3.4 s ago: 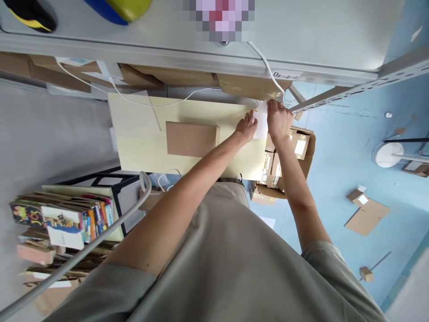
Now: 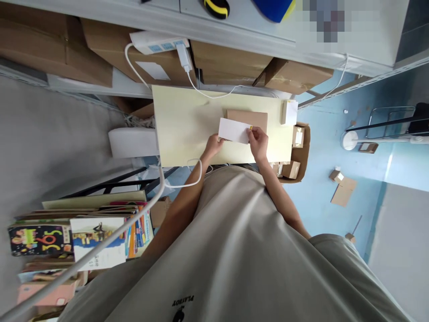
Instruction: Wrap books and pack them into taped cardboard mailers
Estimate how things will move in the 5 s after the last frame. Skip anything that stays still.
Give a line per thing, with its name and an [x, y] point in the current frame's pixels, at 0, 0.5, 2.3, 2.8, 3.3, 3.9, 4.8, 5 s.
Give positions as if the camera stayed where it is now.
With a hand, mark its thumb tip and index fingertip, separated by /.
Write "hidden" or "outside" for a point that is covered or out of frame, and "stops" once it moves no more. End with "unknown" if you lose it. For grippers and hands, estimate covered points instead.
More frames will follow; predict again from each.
white adhesive label: [235, 131] [254, 128] [237, 146] [229, 137] [243, 142] [269, 133] [255, 125] [253, 126]
left hand: [222, 139]/[224, 137] [223, 130]/[223, 130] [234, 148]/[232, 149] unknown
right hand: [247, 127]/[246, 131] [264, 124]/[259, 130] [232, 147]/[233, 151] [246, 137]/[247, 143] [254, 138]/[254, 143] [257, 143]/[253, 145] [257, 124]/[256, 128] [256, 125]/[255, 129]

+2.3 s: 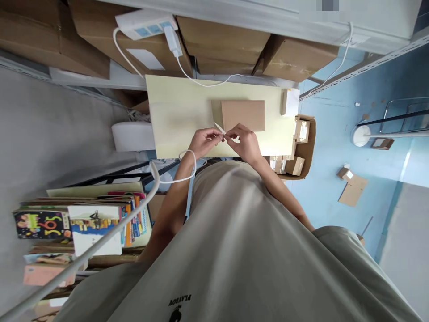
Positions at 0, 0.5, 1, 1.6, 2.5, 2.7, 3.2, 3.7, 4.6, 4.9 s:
white adhesive label: [223, 131] [213, 122] [231, 128] [259, 119] [249, 113] [247, 115] [246, 115] [249, 114] [251, 111] [252, 118]
right hand: [222, 135]/[224, 140] [235, 123]/[237, 131] [245, 125]/[246, 131] [250, 133]/[247, 134] [254, 114]/[253, 119] [253, 116]/[253, 119] [253, 115]/[252, 118] [241, 128]/[246, 112] [226, 128]/[228, 111] [228, 139]/[227, 122]

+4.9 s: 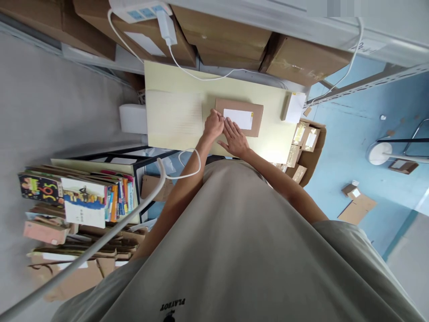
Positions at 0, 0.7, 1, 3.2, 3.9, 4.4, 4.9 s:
brown cardboard mailer box: [239, 117] [242, 123] [241, 124] [285, 179] [284, 177] [286, 168] hidden
left hand: [223, 114]/[221, 114] [224, 119]/[223, 115] [217, 132]/[214, 119] [275, 182]/[278, 173] [272, 176]/[272, 169] [275, 184]/[277, 183] [247, 168]/[246, 168]
right hand: [216, 140]/[219, 121] [235, 143]/[230, 130] [248, 144]/[266, 135] unknown

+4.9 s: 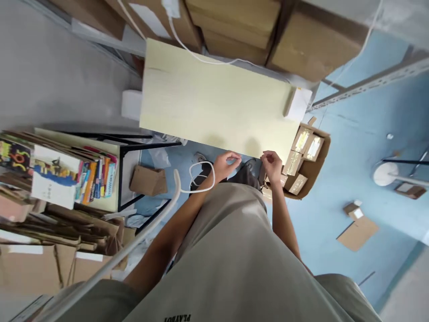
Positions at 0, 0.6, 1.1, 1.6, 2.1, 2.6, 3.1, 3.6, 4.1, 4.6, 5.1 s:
black 365 book: [15, 157] [15, 157] [15, 157] [15, 157] [15, 155] outside [92, 105] [164, 99] [178, 87] [116, 87] [87, 123]
left hand: [240, 160]/[240, 161] [19, 141]/[66, 154] outside/[10, 174] [16, 191]/[18, 190] [20, 173]/[17, 172] outside [43, 125]/[74, 115] [74, 53]/[64, 48] [146, 93]/[170, 105] [124, 109]/[134, 116] [53, 147]/[95, 140]
right hand: [262, 155]/[263, 154] [101, 136]/[111, 132] outside/[9, 156] outside/[15, 167] [31, 154]/[40, 150] outside [89, 107]/[124, 106] [163, 96]/[185, 99] [184, 89]/[200, 91] [103, 101]/[119, 90] [62, 118]/[93, 120]

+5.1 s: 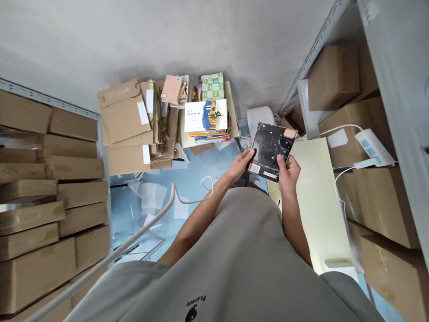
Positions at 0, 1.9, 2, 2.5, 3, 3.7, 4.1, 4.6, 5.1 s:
black 365 book: [271, 151] [315, 177] [314, 178] [316, 178] [313, 181] [301, 174] [291, 168] [311, 180] [313, 186]
left hand: [256, 150]/[259, 153] [294, 161]/[289, 165] [294, 166]/[285, 169] [298, 187]/[297, 182] [299, 181]/[297, 176] [290, 166]/[286, 161] [279, 174]/[282, 169] [287, 165]/[286, 163] [289, 172]/[289, 169]
right hand: [279, 154]/[277, 158] [317, 183]/[305, 184] [316, 183]/[305, 180] [307, 178]/[297, 179] [304, 179]/[298, 176] [301, 176]/[298, 180] [271, 175]/[267, 175] [313, 186]/[311, 185] [321, 192]/[312, 189]

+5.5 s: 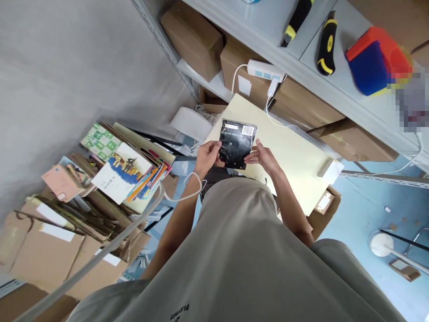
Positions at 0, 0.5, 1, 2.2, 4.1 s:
black 365 book: [237, 144] [235, 130] [238, 110] [237, 116] [237, 116]
translucent bubble wrap sheet: hidden hidden hidden [240, 143] [271, 169]
left hand: [224, 141]/[221, 147] [225, 137]/[223, 128] [225, 117]/[229, 111] [220, 139]/[227, 126] [240, 155]/[240, 144]
right hand: [257, 135]/[249, 150] [242, 135]/[248, 129] [244, 119]/[245, 121] [253, 150]/[256, 146] [323, 198]/[324, 201]

